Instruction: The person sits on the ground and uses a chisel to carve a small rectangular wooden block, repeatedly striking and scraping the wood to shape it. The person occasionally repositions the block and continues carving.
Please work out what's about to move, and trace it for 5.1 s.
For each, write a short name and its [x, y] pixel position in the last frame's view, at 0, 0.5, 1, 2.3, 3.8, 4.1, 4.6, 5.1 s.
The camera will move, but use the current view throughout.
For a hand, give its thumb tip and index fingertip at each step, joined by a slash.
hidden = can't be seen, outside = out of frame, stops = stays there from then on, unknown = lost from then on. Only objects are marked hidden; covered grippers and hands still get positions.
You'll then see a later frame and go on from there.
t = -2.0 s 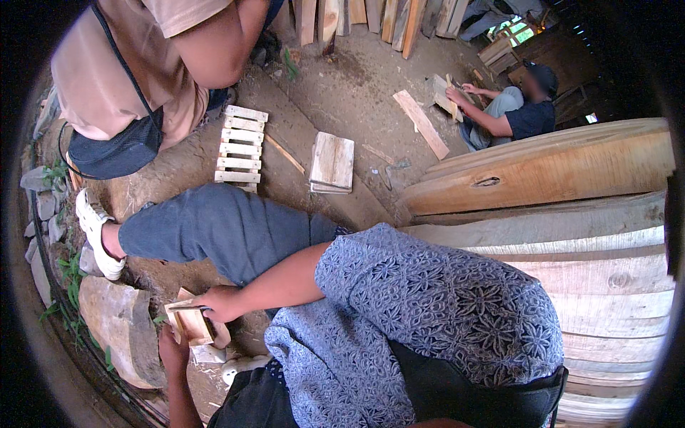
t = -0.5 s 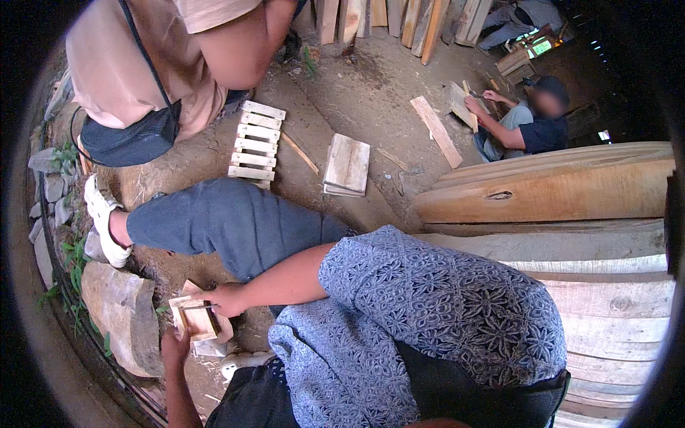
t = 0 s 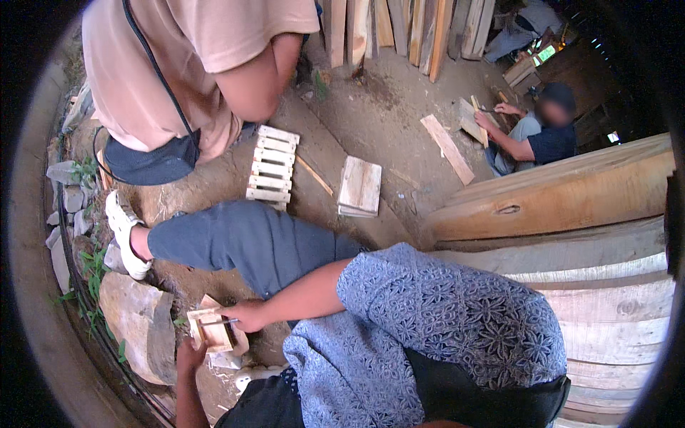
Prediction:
blue-handled chisel: [227, 320] [217, 314] [224, 314] [249, 315] [202, 334] [200, 336] [192, 315] [195, 310]
small square wooden box: [211, 331] [210, 329] [214, 327] [210, 323] [217, 327] [218, 327] [221, 331] [227, 333]
left hand: [209, 340]/[195, 340] [208, 342]/[194, 340] [212, 343]/[196, 337] [229, 367]/[185, 354] [237, 339]/[199, 338] [239, 339]/[200, 337] [240, 346]/[199, 335] [242, 341]/[197, 330]
right hand: [236, 324]/[214, 309] [234, 320]/[216, 312] [231, 319]/[215, 311] [240, 326]/[235, 315] [185, 329]/[203, 330] [182, 327]/[201, 328] [165, 288]/[186, 299] [164, 283]/[184, 293]

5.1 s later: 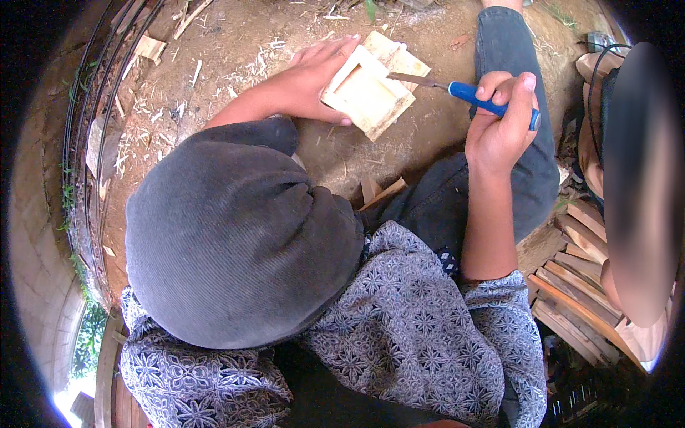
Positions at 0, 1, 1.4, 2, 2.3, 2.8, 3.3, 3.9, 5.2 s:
blue-handled chisel: [462, 92] [460, 100] [542, 243] [526, 224] [512, 202] [482, 211] [489, 218] [495, 274] [440, 274]
small square wooden box: [367, 93] [318, 79] [454, 219] [509, 235] [493, 214] stops
shallow rectangular wooden tray: hidden [495, 242] [495, 242] [495, 242] [495, 242] [493, 236] [503, 243] [509, 264] [449, 259]
left hand: [341, 106]/[358, 37] [312, 43]/[321, 17] [564, 400]/[616, 148] [368, 224]/[391, 169] [364, 221]/[384, 166] [377, 191]/[399, 152] [388, 201]/[408, 162] [397, 232]/[412, 191] [393, 251]/[407, 197]
right hand: [532, 77]/[500, 93] [436, 82]/[436, 46] [521, 277]/[553, 208] [510, 233]/[513, 219] [493, 203]/[511, 187] [463, 217]/[499, 209] [478, 224]/[490, 207] [501, 254]/[510, 241] [446, 250]/[446, 252]

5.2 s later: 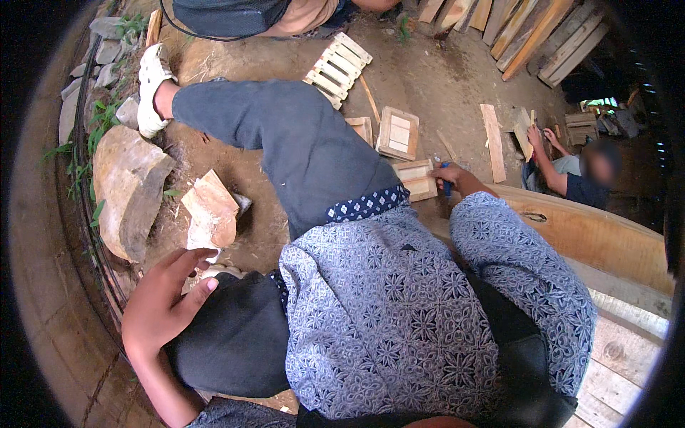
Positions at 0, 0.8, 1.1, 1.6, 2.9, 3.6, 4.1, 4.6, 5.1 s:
blue-handled chisel: [447, 187] [420, 143] [442, 137] [289, 119] [176, 183] [186, 187] [183, 186] [176, 181] [175, 175]
shallow rectangular wooden tray: [398, 134] [397, 136] [388, 115] [236, 246] [184, 231] [187, 227] stops
left hand: [214, 284]/[206, 257] [213, 277]/[207, 253] [213, 285]/[206, 260] [225, 279]/[209, 212] [200, 237]/[186, 243] [201, 229]/[188, 239] stops
right hand: [424, 173]/[427, 173] [407, 148]/[418, 152] [413, 124]/[419, 131] [283, 160]/[284, 144] [157, 144]/[176, 169] [167, 148]/[181, 168] [165, 146]/[180, 166] [159, 141]/[172, 162] [158, 138]/[172, 157]

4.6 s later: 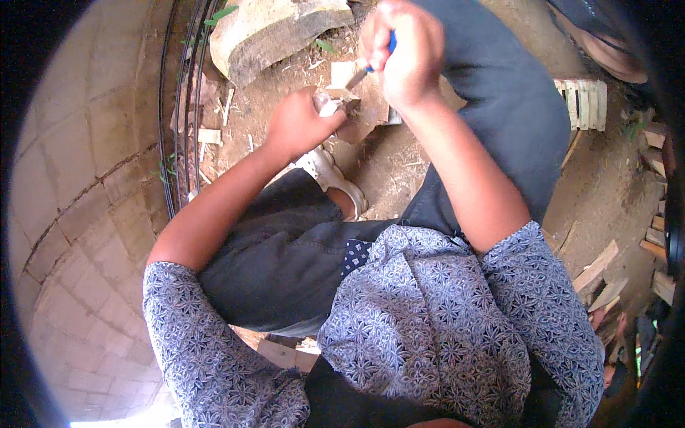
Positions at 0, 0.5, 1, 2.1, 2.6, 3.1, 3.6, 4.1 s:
right hand: [386, 8]/[384, 42] [386, 4]/[387, 36] [384, 15]/[384, 46] [377, 26]/[378, 49] [375, 23]/[376, 47] [383, 13]/[383, 39] [390, 12]/[386, 38] outside/[394, 27]

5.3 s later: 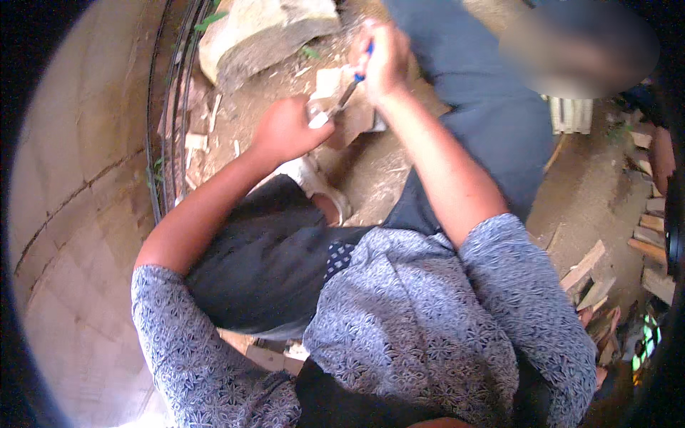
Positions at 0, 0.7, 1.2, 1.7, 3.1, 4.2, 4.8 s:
blue-handled chisel: [359, 77] [338, 78] [357, 80] [357, 87] [358, 65] [360, 81] [359, 68]
right hand: [365, 25]/[359, 46] [344, 14]/[337, 42] [350, 49]/[344, 68] [365, 37]/[359, 64] [365, 15]/[367, 44] [351, 37]/[355, 51] [376, 16]/[374, 38]

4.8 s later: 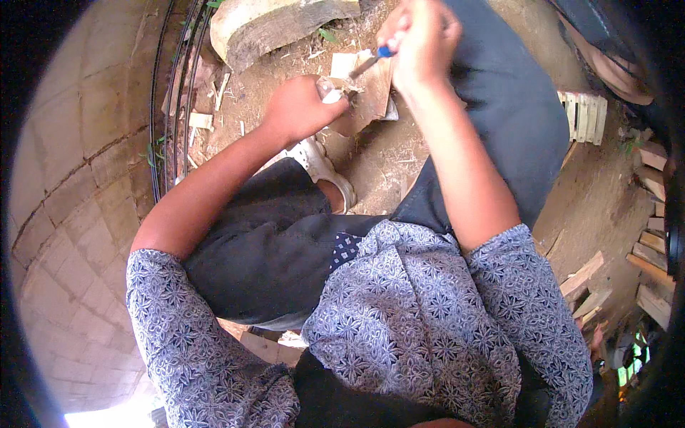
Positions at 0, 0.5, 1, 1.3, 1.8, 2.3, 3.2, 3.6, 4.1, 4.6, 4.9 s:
blue-handled chisel: [383, 51] [398, 31] [384, 49] [382, 45] [396, 35] [381, 59] [375, 60] [375, 60] [371, 60] [380, 54] [376, 53]
right hand: [407, 0]/[403, 23] outside/[437, 5] [388, 8]/[392, 31] outside/[409, 21] outside/[430, 5] [390, 16]/[387, 31] [373, 18]/[376, 33] [367, 17]/[374, 36] [367, 22]/[369, 38] [373, 12]/[377, 28] [369, 17]/[376, 32]

